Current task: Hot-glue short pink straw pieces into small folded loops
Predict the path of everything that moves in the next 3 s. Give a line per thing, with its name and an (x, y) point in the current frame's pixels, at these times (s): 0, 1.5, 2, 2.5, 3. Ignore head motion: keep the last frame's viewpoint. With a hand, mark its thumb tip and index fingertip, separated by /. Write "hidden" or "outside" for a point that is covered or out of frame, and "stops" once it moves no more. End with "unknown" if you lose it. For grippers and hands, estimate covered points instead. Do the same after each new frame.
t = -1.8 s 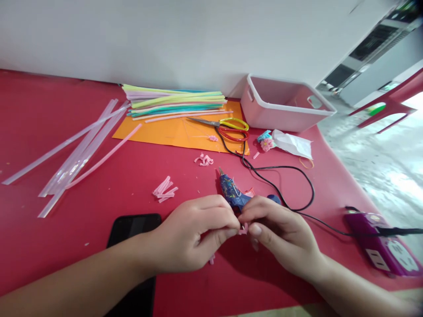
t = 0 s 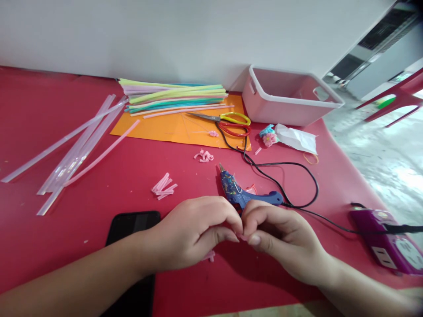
blue hot glue gun: (242, 195) (279, 216) (269, 228) (271, 228) (267, 228)
short pink straw piece: (243, 237) (212, 176) (216, 182) (217, 184) (217, 186)
left hand: (235, 231)/(239, 242) (215, 178)/(205, 185) (218, 183)/(208, 190) (219, 182)/(210, 191) (222, 185)/(211, 195)
right hand: (244, 237)/(245, 242) (258, 214)/(260, 209) (254, 225)/(253, 217) stops

